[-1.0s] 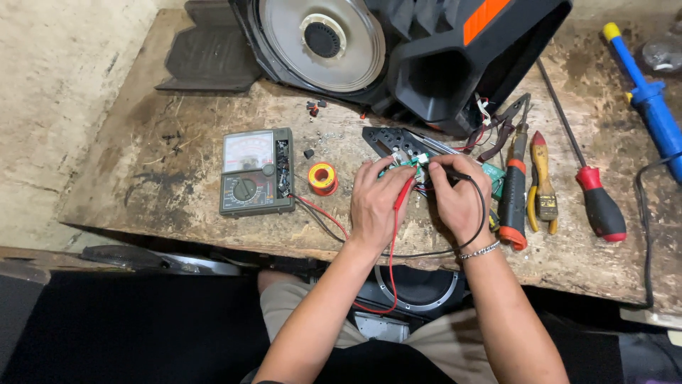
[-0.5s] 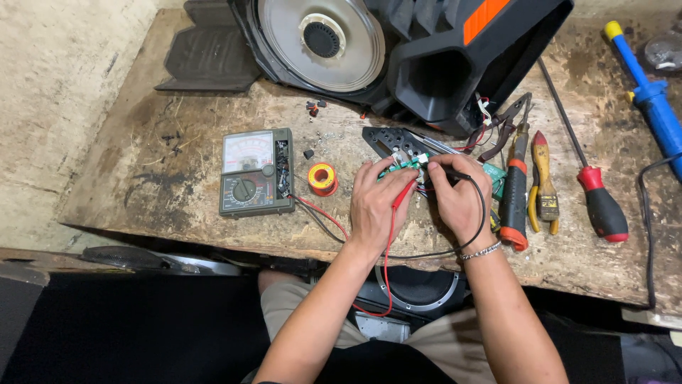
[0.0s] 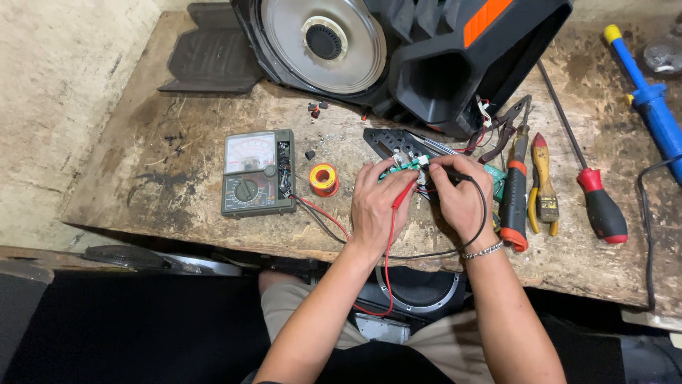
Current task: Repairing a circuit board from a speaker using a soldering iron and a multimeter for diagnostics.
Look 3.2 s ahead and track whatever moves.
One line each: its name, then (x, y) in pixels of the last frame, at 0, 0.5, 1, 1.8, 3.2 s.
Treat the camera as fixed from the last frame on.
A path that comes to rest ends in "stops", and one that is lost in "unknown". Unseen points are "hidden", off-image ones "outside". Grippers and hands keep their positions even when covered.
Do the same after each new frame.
black multimeter probe: (453, 174) (454, 154) stops

